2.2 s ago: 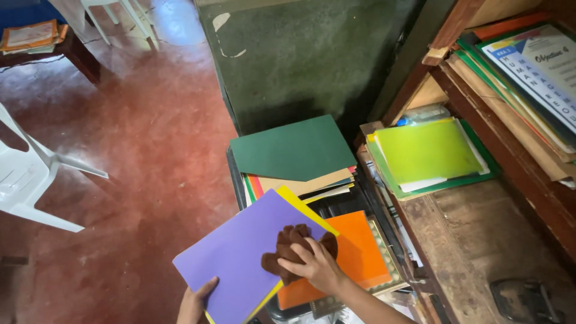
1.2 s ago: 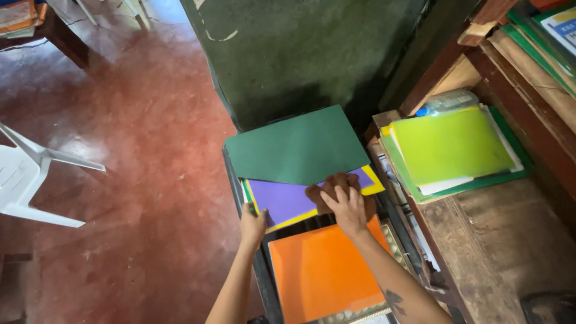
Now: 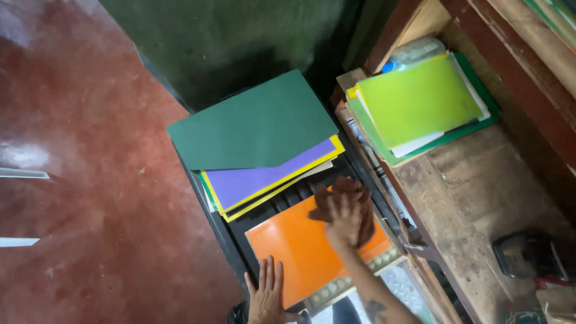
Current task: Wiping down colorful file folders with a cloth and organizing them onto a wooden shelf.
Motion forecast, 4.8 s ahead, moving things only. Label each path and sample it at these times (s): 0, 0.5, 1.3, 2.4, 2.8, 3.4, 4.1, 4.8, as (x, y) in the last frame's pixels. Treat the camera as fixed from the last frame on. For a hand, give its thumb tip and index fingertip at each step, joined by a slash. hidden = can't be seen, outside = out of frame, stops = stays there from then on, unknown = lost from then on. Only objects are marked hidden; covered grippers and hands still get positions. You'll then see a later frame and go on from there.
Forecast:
brown cloth: (347, 205) (352, 198) (400, 272) (346, 261) (293, 278) (275, 263) (365, 240) (421, 237)
orange folder: (311, 245) (312, 251) (343, 254) (318, 268) (324, 252) (322, 249) (320, 263) (344, 285)
left hand: (303, 320)/(275, 265) (304, 308)/(278, 262) (312, 286)/(310, 269) (266, 276)/(269, 274) (276, 284)/(276, 276) (283, 285)/(277, 276) (292, 315)/(300, 280) (289, 276)/(296, 275)
right hand: (327, 221)/(330, 194) (340, 215)/(343, 193) (415, 266)/(403, 258) (357, 289)/(335, 265) (298, 312)/(278, 284) (274, 282)/(259, 270) (375, 255)/(370, 233) (428, 244)/(432, 229)

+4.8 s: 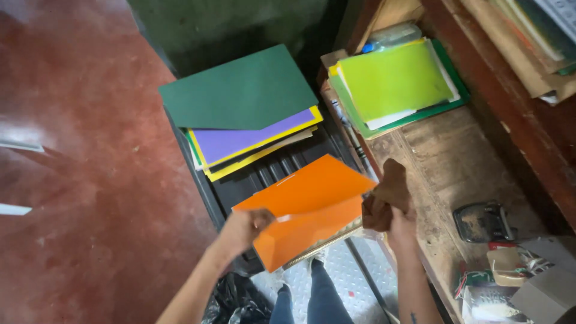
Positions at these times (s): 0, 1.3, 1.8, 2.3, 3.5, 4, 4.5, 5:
brown cloth: (387, 196) (373, 170) (388, 160) (269, 219) (281, 237) (289, 211) (305, 199) (307, 171)
orange folder: (306, 209) (282, 184) (303, 214) (312, 219) (213, 223) (230, 200) (257, 180) (264, 149)
left hand: (264, 221)/(271, 221) (227, 198)/(201, 183) (239, 210)/(239, 206) (253, 239)/(247, 222) (166, 266)/(185, 251) (183, 237)/(196, 224) (229, 214)/(213, 196) (229, 154)/(190, 144)
right hand: (392, 201)/(398, 190) (388, 166)/(385, 154) (399, 164)/(400, 151) (275, 230)/(264, 219) (276, 208)/(272, 208) (285, 184)/(279, 187) (305, 175)/(301, 178) (307, 146)/(300, 154)

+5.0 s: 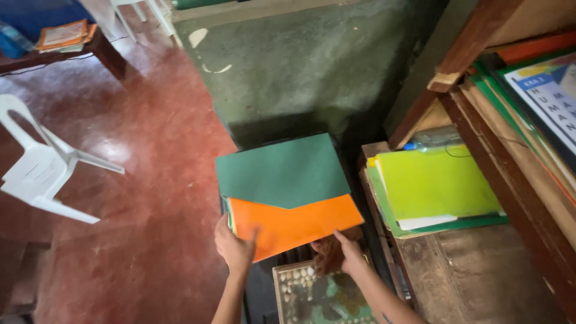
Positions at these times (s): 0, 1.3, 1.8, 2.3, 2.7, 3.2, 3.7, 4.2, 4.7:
brown cloth: (331, 254) (427, 274) (422, 277) (462, 300) (443, 303) (496, 306) (463, 319) (450, 314) outside
lime green and yellow folder: (436, 183) (426, 185) (430, 183) (461, 218) (451, 224) (460, 226) (473, 239) (480, 253) (383, 277)
white folder: hidden hidden hidden (488, 259) (466, 271) (491, 275) (472, 214) stops
left hand: (257, 227)/(225, 213) (402, 226)/(400, 219) (405, 228)/(405, 228) (468, 287)/(469, 279) (403, 230)/(393, 212) (407, 235)/(396, 222) (427, 246)/(420, 244) (430, 292)/(428, 285) (312, 255)/(315, 255)
right hand: (336, 228)/(328, 233) (442, 263)/(417, 253) (436, 265)/(417, 258) (488, 281)/(457, 267) (459, 287)/(447, 283) (509, 294)/(527, 318) (466, 313)/(474, 311) (480, 294)/(470, 288) (403, 310)/(400, 308)

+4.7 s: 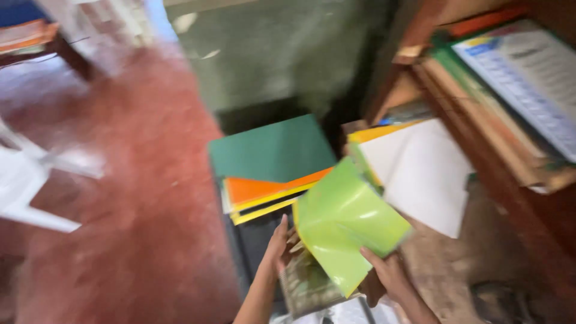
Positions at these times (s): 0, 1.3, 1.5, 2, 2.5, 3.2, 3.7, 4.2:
brown cloth: (373, 286) (211, 282) (217, 277) (278, 285) (355, 274) (288, 253) (348, 216) (381, 264)
lime green and yellow folder: (347, 225) (155, 279) (137, 265) (236, 266) (279, 264) (313, 250) (298, 251) (305, 250)
left hand: (284, 217)/(288, 220) (149, 299)/(139, 312) (147, 287)/(118, 295) (155, 293)/(179, 297) (233, 283)/(232, 276) (272, 289)/(264, 285) (265, 285)/(262, 276) (258, 262)/(247, 249)
right hand: (366, 249)/(364, 250) (179, 271)/(176, 262) (184, 261)/(184, 252) (251, 268)/(252, 256) (322, 255)/(331, 253) (271, 275)/(273, 256) (358, 207)/(356, 207) (394, 247)/(395, 244)

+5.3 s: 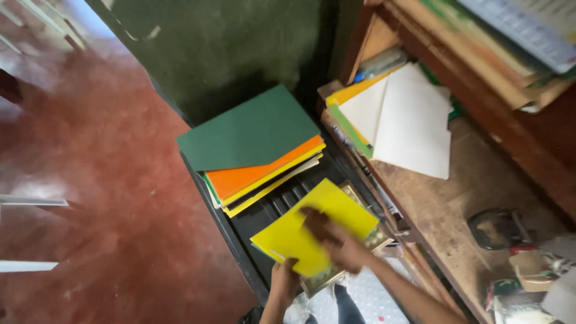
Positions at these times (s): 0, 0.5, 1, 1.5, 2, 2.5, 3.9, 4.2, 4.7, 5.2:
brown cloth: (319, 225) (361, 234) (291, 246) (295, 219) (311, 184) (306, 166) (401, 192) (418, 234) (380, 235) (254, 279)
lime green and yellow folder: (311, 228) (306, 189) (226, 244) (237, 218) (265, 173) (260, 164) (264, 175) stops
white folder: (414, 124) (414, 124) (414, 124) (414, 124) (414, 124) (414, 124) (416, 149) (386, 168) (299, 232) (286, 241)
left hand: (293, 257)/(298, 254) (274, 235)/(248, 232) (202, 296)/(197, 288) (211, 270)/(203, 263) (233, 208)/(229, 206) (225, 185)/(207, 192) (405, 172)/(399, 165) (340, 193)/(349, 195) (253, 275)/(250, 262) (254, 302)/(259, 301)
right hand: (325, 245)/(327, 225) (362, 207)/(387, 209) (289, 217)/(285, 217) (291, 197)/(290, 200) (309, 166)/(308, 170) (301, 145)/(296, 154) (432, 174)/(405, 177) (417, 198)/(411, 204) (348, 223)/(351, 212) outside/(243, 303)

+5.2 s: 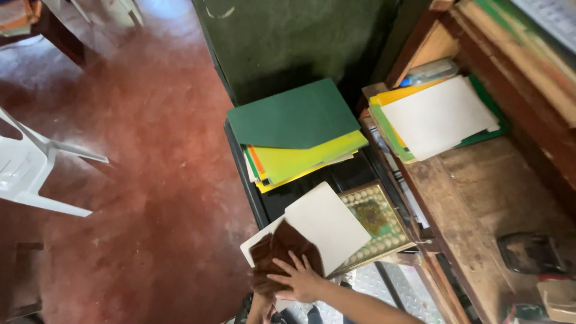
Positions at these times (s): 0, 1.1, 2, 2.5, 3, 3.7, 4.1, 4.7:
brown cloth: (283, 255) (343, 215) (330, 216) (412, 192) (469, 224) (558, 179) outside (445, 163)
white folder: (311, 229) (313, 214) (355, 222) (369, 193) (443, 142) (563, 84) (557, 36) (570, 43)
left hand: (274, 280)/(277, 280) (283, 246)/(261, 246) (319, 238)/(321, 223) (352, 177)/(366, 180) (420, 216)/(368, 188) (498, 90)/(488, 91) (511, 24)/(499, 24) (424, 149)/(424, 138)
right hand: (277, 297)/(269, 275) (343, 231)/(334, 223) (328, 236)/(319, 214) (401, 220)/(404, 199) (493, 188)/(497, 190) outside outside (451, 149)/(445, 160)

